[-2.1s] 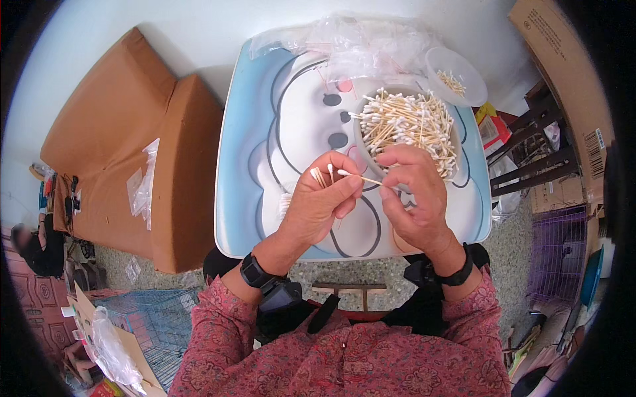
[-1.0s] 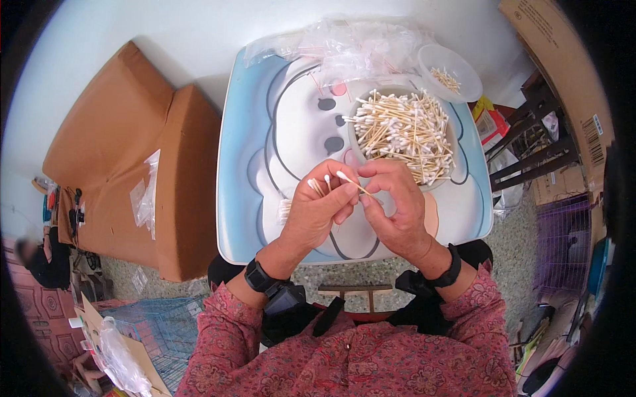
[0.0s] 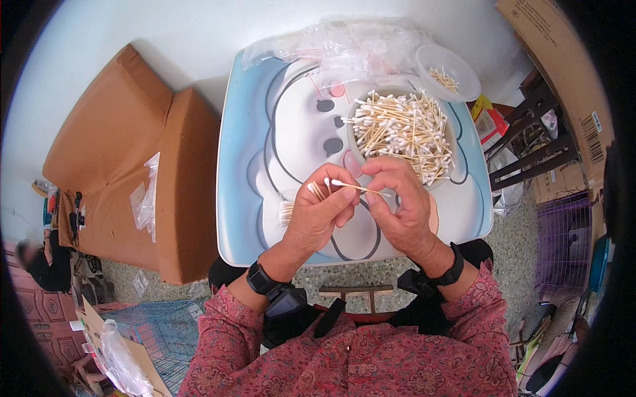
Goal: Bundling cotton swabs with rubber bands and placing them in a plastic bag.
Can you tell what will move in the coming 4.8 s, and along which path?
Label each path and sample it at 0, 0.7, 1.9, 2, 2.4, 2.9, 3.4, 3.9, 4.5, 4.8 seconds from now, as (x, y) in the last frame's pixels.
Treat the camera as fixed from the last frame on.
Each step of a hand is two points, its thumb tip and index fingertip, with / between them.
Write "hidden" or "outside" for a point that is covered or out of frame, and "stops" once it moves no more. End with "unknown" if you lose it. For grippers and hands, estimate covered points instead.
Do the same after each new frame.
small bunch of cotton swabs: (319, 190) (316, 190) (324, 191) (328, 192) (336, 195) (347, 202) (343, 208) (338, 202) (328, 199) (317, 193)
wooden cotton swab: hidden hidden hidden hidden hidden hidden hidden hidden (412, 150) (361, 192)
left hand: (350, 186)/(350, 184) (346, 188)/(345, 182) (352, 193)/(352, 189) (355, 195)/(355, 192) (361, 201)/(360, 197) (371, 203)/(381, 207) (364, 207)/(377, 214) (361, 200)/(379, 204) (360, 202)/(368, 201) (350, 191)/(348, 190)
right hand: (372, 195)/(375, 187) (364, 199)/(369, 192) (369, 194)/(373, 182) (369, 193)/(372, 176) (369, 190)/(371, 166) (372, 192)/(372, 179) (359, 208)/(357, 200) (425, 153)/(428, 141) (421, 161)/(426, 154) (382, 201)/(386, 195)

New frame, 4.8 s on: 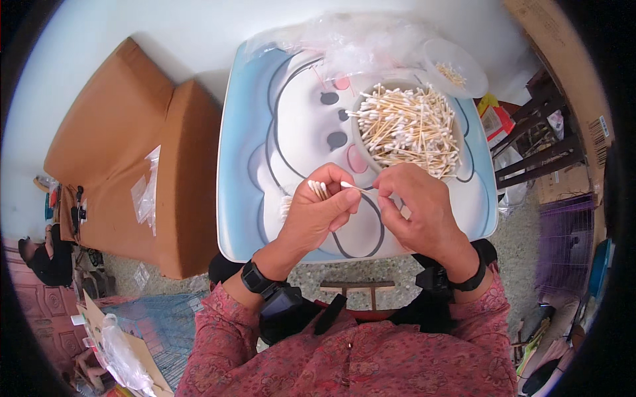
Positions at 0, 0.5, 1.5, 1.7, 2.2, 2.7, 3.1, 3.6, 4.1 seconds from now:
right hand: (386, 198)/(390, 193) (373, 199)/(378, 192) (369, 198)/(371, 190) stops

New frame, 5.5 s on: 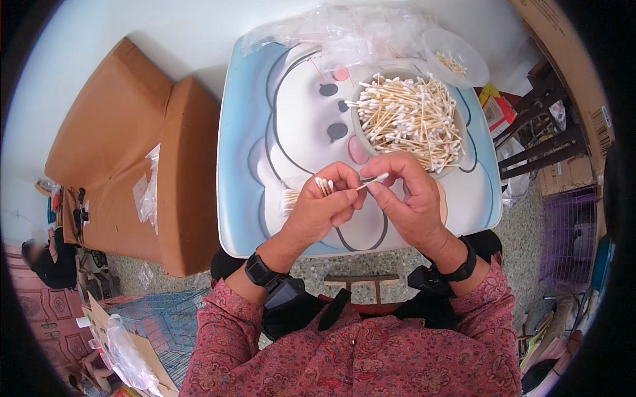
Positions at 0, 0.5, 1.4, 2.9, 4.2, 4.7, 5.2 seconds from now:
small bunch of cotton swabs: (325, 187) (344, 202) (346, 202) (334, 187) (323, 187) stops
left hand: (354, 190)/(353, 185) (358, 186)/(375, 201) (366, 199)/(382, 206) (362, 192)/(362, 187) (352, 186)/(351, 183) stops
right hand: (375, 186)/(375, 170) (375, 185)/(373, 163) (383, 184)/(382, 170) (384, 203)/(389, 199) (366, 197)/(372, 190) (365, 199)/(370, 189) unknown

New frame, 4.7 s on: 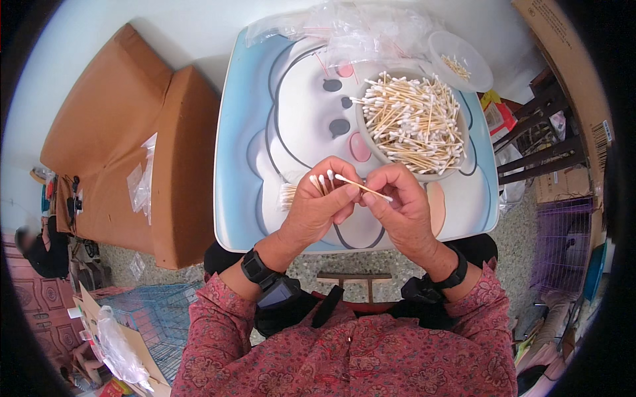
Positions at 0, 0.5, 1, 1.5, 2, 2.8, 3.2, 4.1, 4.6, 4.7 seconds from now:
small bunch of cotton swabs: (323, 183) (322, 185) (323, 185) (322, 183) (320, 182) (328, 185) (340, 189) (342, 203) (348, 196) (348, 196)
left hand: (353, 184)/(352, 180) (352, 187)/(352, 181) (355, 187)/(352, 181) (352, 184)/(351, 179) (352, 184)/(349, 178) (359, 191)/(356, 186) (366, 198)/(363, 193) (357, 191)/(376, 190) (370, 199)/(383, 206) (371, 199)/(384, 206)

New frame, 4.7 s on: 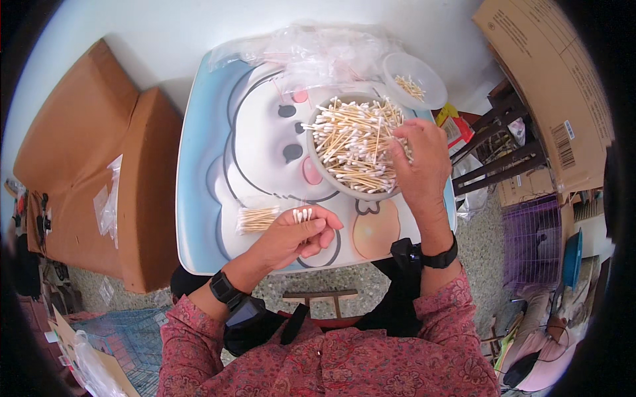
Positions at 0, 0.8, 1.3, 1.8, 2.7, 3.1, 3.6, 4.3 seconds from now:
small bunch of cotton swabs: (302, 217) (289, 213) (285, 206) (277, 208) (278, 209) (278, 209) (280, 208) (283, 207)
wooden cotton swab: hidden (392, 148) (321, 210) (316, 210) (319, 210) (317, 210) (320, 211) (322, 209)
left hand: (324, 220)/(338, 225) (318, 219)/(328, 216) (310, 206)/(313, 209) (307, 209)/(305, 204) stops
right hand: (397, 145)/(402, 133) (396, 157)/(397, 152) (336, 213)/(336, 206) (322, 216)/(326, 208) (319, 215)/(323, 209) (318, 215)/(322, 209) (319, 214)/(325, 208) (322, 212)/(326, 208)

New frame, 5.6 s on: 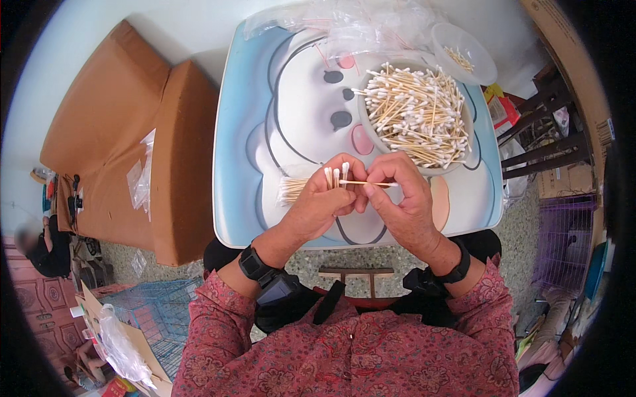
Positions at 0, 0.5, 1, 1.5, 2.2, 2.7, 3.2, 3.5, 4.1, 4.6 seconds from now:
small bunch of cotton swabs: (336, 177) (340, 176) (337, 175) (334, 175) (335, 178) (342, 193) (343, 191) (354, 198) (335, 178) (329, 177)
wooden cotton swab: hidden hidden hidden hidden hidden hidden hidden hidden (409, 153) (361, 159)
left hand: (353, 196)/(361, 174) (357, 194)/(364, 176) (356, 193)/(363, 177) (363, 182)/(360, 180) (362, 185)/(362, 182) (366, 197)/(378, 186) (367, 192)/(379, 195) (375, 201)/(388, 207) (362, 179)/(379, 180) (350, 172)/(358, 180)
right hand: (370, 188)/(376, 182) (372, 188)/(378, 183) (373, 188)/(379, 181) (371, 188)/(374, 181) (376, 182)/(380, 161) (371, 183)/(373, 171) (404, 160)/(404, 149) (435, 124)/(435, 114) (433, 156)/(415, 136) (383, 188)/(374, 170)

